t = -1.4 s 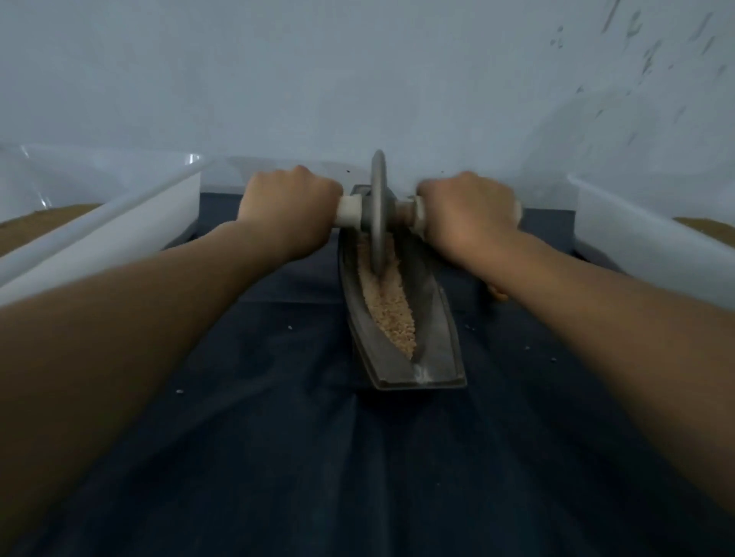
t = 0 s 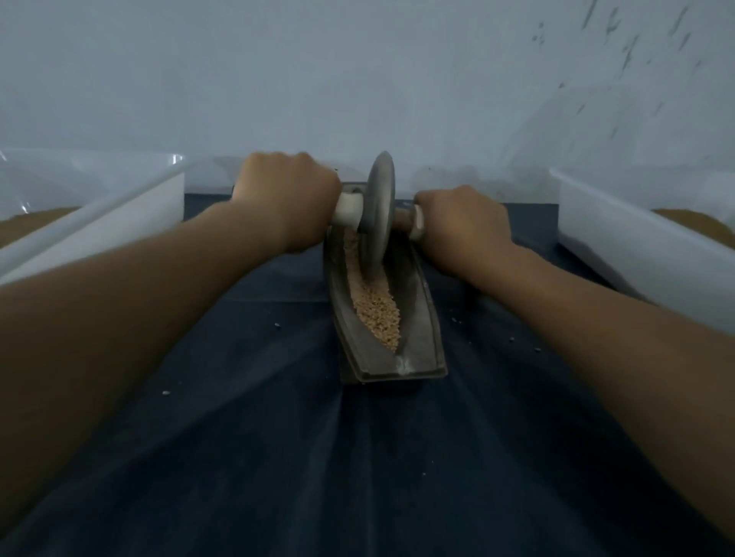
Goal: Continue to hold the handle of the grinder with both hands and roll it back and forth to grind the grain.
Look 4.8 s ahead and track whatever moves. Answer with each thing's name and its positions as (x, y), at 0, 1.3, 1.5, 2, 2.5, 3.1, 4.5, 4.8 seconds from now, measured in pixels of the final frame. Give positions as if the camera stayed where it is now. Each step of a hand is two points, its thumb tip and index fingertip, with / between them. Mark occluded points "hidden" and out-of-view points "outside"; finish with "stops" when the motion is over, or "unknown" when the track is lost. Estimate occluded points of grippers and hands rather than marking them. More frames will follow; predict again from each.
metal grinding wheel with handles: (379, 210) (384, 245) (379, 230) (385, 250) (387, 248) (373, 246) (387, 240) (366, 216)
left hand: (308, 204)/(311, 197) (295, 254)/(300, 243) (307, 227)/(307, 219) (290, 260)/(292, 252) (285, 252)/(293, 243) (293, 257)/(292, 256) (296, 245)/(298, 238) (303, 221)/(303, 217)
right hand: (417, 228)/(422, 223) (446, 258)/(457, 249) (433, 237)/(439, 230) (458, 262)/(460, 249) (454, 262)/(460, 252) (455, 251)/(448, 239) (444, 250)/(444, 243) (423, 222)/(425, 214)

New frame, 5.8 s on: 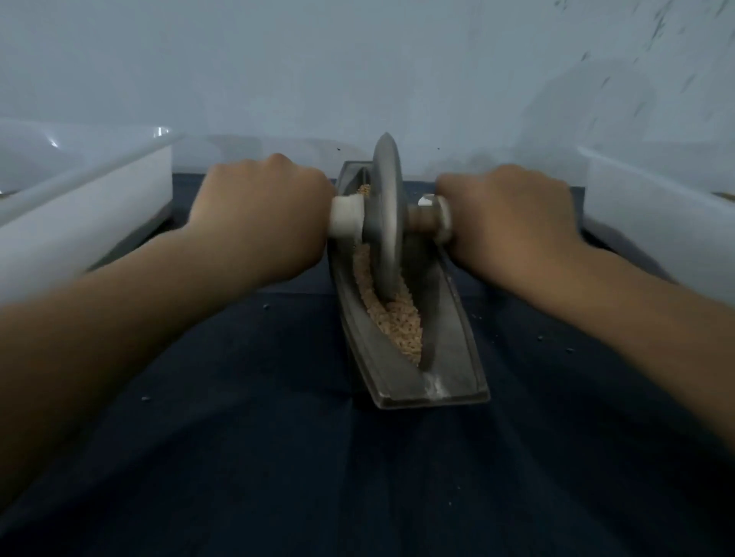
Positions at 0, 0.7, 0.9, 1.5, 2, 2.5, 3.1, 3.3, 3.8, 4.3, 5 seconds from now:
metal grinding wheel with handles: (387, 217) (378, 186) (388, 220) (393, 219) (370, 187) (384, 183) (385, 185) (389, 210) (377, 182) (374, 184) (383, 181)
left hand: (304, 223)/(302, 218) (312, 195)/(314, 186) (301, 225)/(305, 215) (303, 218)/(305, 207) (305, 192)/(304, 187) (303, 178)/(305, 173) (305, 181)/(307, 179) (305, 212)/(310, 203) (305, 187)/(307, 180) (309, 199)/(304, 186) (310, 183)/(313, 174)
right hand: (463, 233)/(465, 222) (430, 198)/(430, 189) (455, 233)/(462, 224) (455, 231)/(462, 222) (424, 189)/(427, 184) (430, 194)/(431, 188) (440, 203)/(438, 198) (455, 221)/(460, 215) (432, 194)/(427, 187) (436, 190)/(431, 187) (434, 200)/(431, 193)

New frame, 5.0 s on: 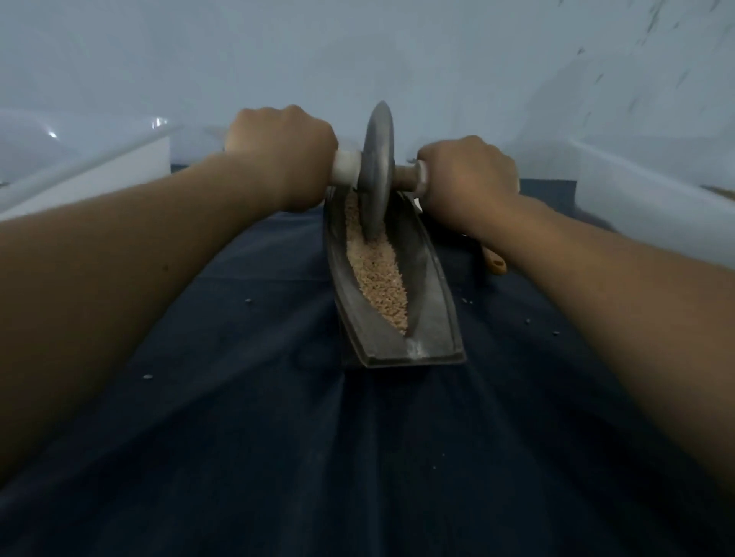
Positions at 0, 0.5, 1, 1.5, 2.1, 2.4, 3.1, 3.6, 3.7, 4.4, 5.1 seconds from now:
metal grinding wheel with handles: (378, 171) (370, 178) (396, 220) (401, 225) (406, 223) (367, 171) (368, 176) (365, 174) (363, 172) (375, 187) (389, 216)
left hand: (306, 173)/(309, 163) (301, 186)/(303, 179) (288, 226)/(290, 218) (288, 247)/(290, 229) (284, 234)/(288, 221) (299, 186)/(302, 174) (301, 187)/(296, 179) (301, 181)/(303, 173) (298, 182)/(298, 178) (304, 187)/(309, 179) (297, 220)/(300, 208)
right hand: (428, 190)/(424, 184) (431, 189)/(429, 180) (459, 236)/(458, 225) (470, 237)/(463, 227) (472, 245)/(470, 234) (415, 183)/(421, 175) (426, 184)/(424, 176) (434, 196)/(429, 187) (429, 176)/(422, 167) (434, 195)/(434, 190) (459, 227)/(459, 227)

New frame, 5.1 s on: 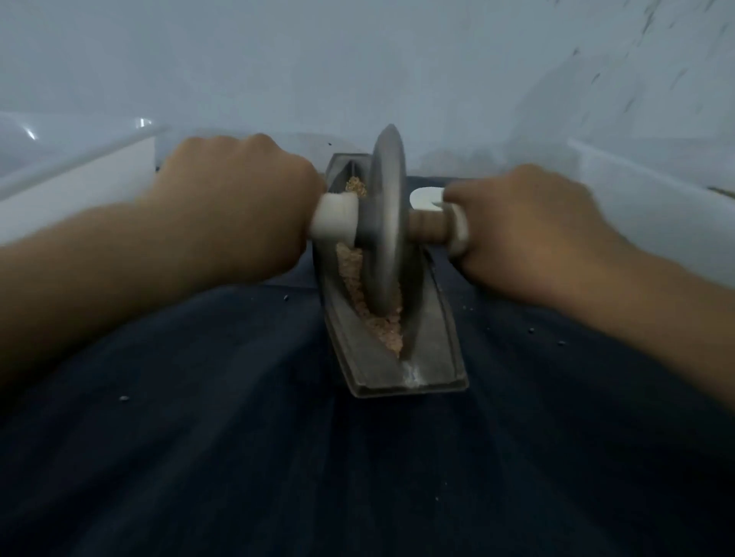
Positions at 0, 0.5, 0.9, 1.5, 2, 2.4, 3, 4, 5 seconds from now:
metal grinding wheel with handles: (385, 221) (370, 182) (368, 190) (372, 189) (380, 215) (371, 217) (375, 212) (353, 176) (382, 207)
left hand: (288, 225)/(291, 213) (297, 183)/(298, 177) (297, 206)/(295, 192) (292, 203)/(288, 189) (284, 233)/(282, 218) (290, 233)/(288, 221) (285, 226)/(287, 216) (295, 196)/(291, 186) (289, 219)/(278, 204)
right hand: (458, 232)/(458, 232) (435, 201)/(434, 195) (442, 210)/(446, 207) (438, 204)/(445, 200) (455, 228)/(451, 222) (459, 230)/(460, 217) (449, 228)/(452, 221) (416, 179)/(413, 174) (436, 218)/(441, 213)

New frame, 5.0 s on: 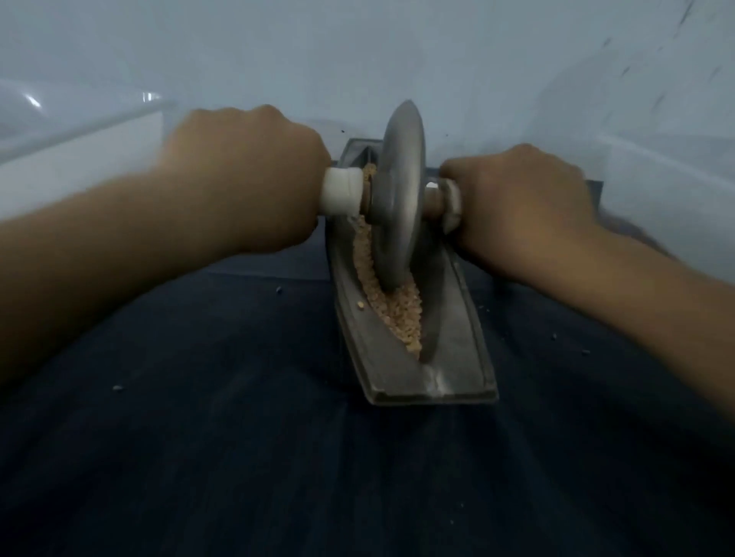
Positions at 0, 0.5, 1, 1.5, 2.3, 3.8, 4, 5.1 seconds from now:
metal grinding wheel with handles: (399, 195) (409, 208) (394, 179) (375, 171) (389, 192) (375, 173) (383, 196) (387, 161)
left hand: (299, 203)/(288, 187) (308, 232)/(295, 213) (303, 171)/(306, 170) (308, 178)/(307, 171) (308, 175)/(314, 169) (305, 180)/(309, 174) (307, 206)/(309, 196) (319, 173)/(314, 162)
right hand: (456, 210)/(462, 204) (477, 231)/(483, 214) (442, 189)/(449, 181) (438, 170)/(434, 165) (441, 199)/(444, 190) (434, 175)/(436, 169) (449, 196)/(452, 193) (438, 167)/(446, 162)

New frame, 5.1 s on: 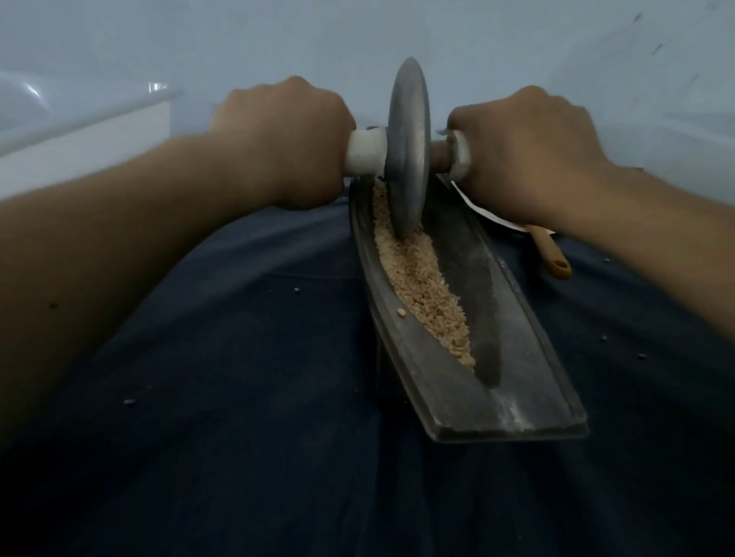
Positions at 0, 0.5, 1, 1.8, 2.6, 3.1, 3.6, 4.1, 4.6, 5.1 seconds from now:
metal grinding wheel with handles: (409, 150) (411, 148) (431, 210) (412, 166) (412, 182) (405, 165) (405, 158) (411, 165) (420, 211) (437, 218)
left hand: (336, 164)/(330, 153) (324, 149)/(326, 140) (312, 233)/(321, 217) (327, 173)/(323, 163) (320, 211)/(312, 195) (324, 192)/(317, 181) (327, 172)/(317, 162) (328, 170)/(318, 156) (316, 243)/(303, 224) (309, 226)/(294, 220)
right hand: (464, 156)/(474, 150) (465, 166)/(477, 157) (542, 235)/(542, 219) (483, 184)/(487, 173) (488, 185)/(498, 170) (466, 187)/(492, 179) (462, 172)/(473, 166) (475, 180)/(482, 172) (528, 214)/(542, 203) (547, 222)/(557, 216)

